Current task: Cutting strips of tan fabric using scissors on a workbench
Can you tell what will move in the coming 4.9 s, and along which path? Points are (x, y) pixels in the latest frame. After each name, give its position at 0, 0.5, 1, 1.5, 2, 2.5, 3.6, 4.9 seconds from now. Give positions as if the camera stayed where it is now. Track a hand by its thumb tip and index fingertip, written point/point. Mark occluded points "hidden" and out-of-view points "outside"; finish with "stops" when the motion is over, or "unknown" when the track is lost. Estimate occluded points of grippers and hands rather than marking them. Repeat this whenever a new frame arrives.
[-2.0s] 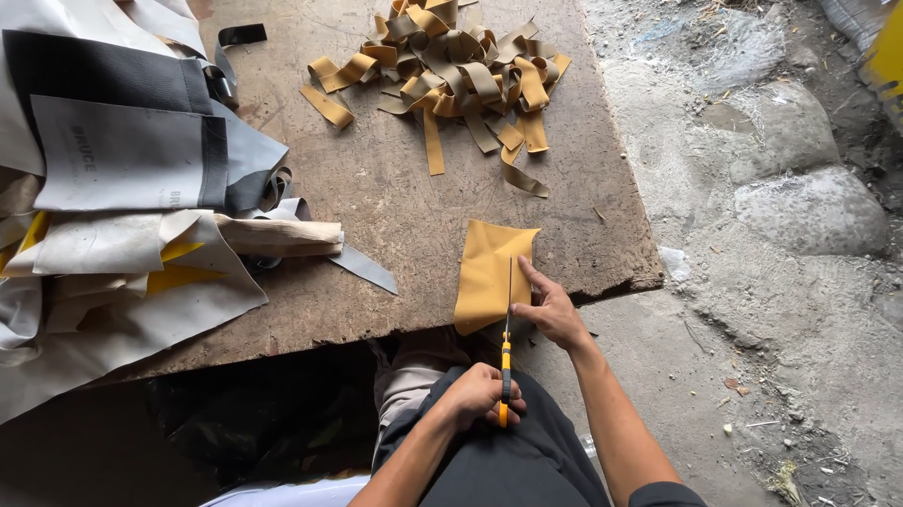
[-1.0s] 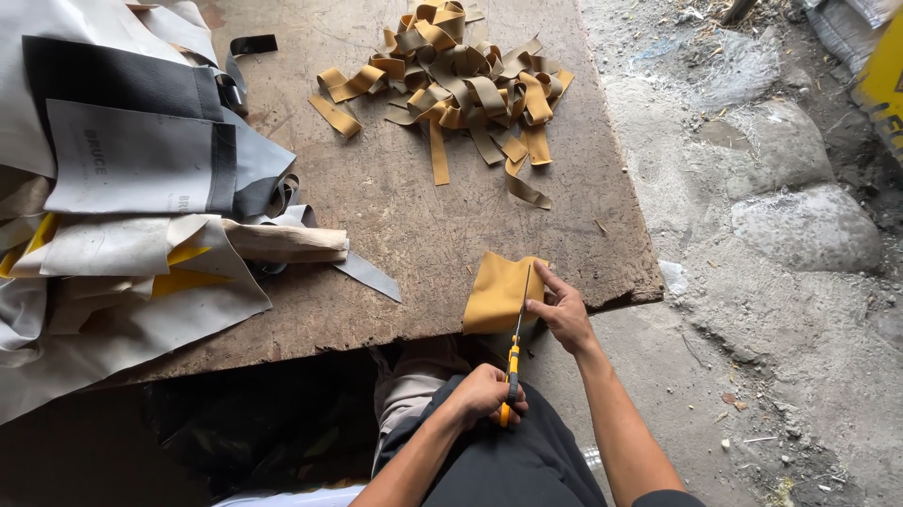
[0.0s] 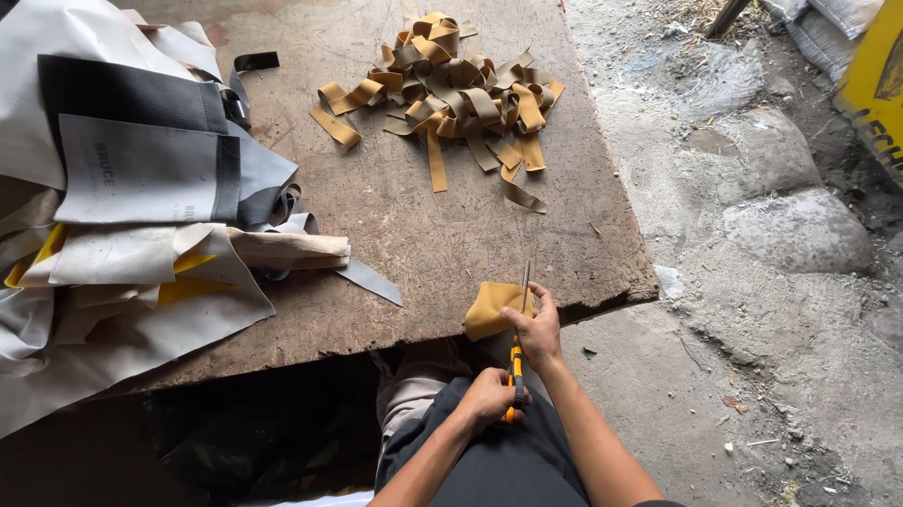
yellow-handled scissors: (518, 355) (515, 355) (506, 349) (500, 349) (504, 354) (511, 358) stops
tan fabric piece: (497, 308) (504, 298) (528, 176) (514, 221) (522, 239) (530, 254) (529, 257) (515, 282)
left hand: (530, 398)/(519, 394) (516, 404)/(519, 403) (522, 401)/(520, 389) (513, 390)/(515, 390) (510, 398)/(512, 401) (519, 402)/(519, 407) (519, 398)/(516, 403) (517, 412)/(519, 414)
right hand: (502, 311)/(528, 285) (519, 274)/(524, 279) (523, 188)/(508, 173) (506, 288)/(510, 248) (516, 315)/(522, 260) (523, 317)/(534, 263) (526, 317)/(540, 263) (524, 305)/(536, 264)

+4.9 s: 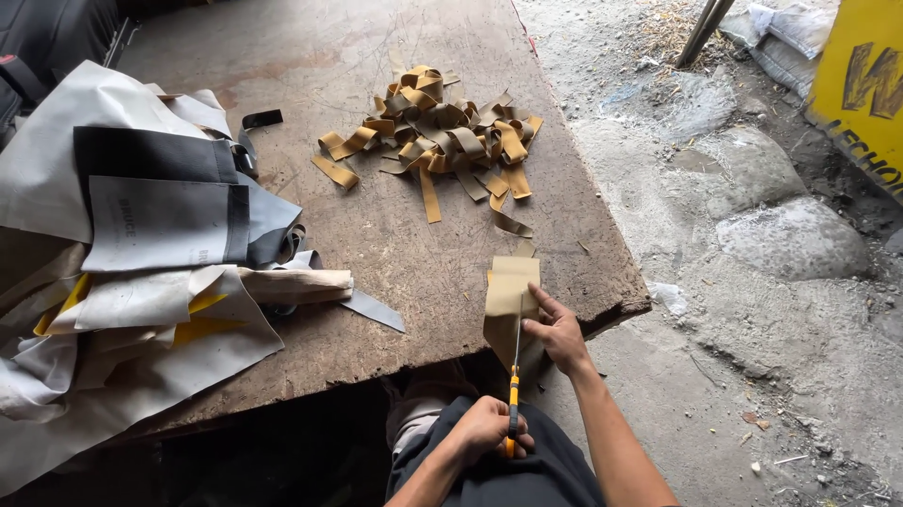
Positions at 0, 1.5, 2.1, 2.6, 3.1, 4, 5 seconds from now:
tan fabric piece: (511, 303) (501, 312) (499, 313) (500, 315) (499, 304) (513, 254) (505, 276)
left hand: (522, 430)/(525, 433) (522, 416)/(523, 418) (519, 412)/(517, 410) (524, 419)/(518, 414) (514, 407)/(514, 407) (521, 415)/(522, 418) (515, 413)/(514, 419)
right hand: (522, 324)/(530, 285) (515, 334)/(519, 285) (513, 349)/(516, 289) (492, 330)/(503, 306) (497, 308)/(502, 302) (510, 282)/(514, 252) (505, 343)/(509, 285)

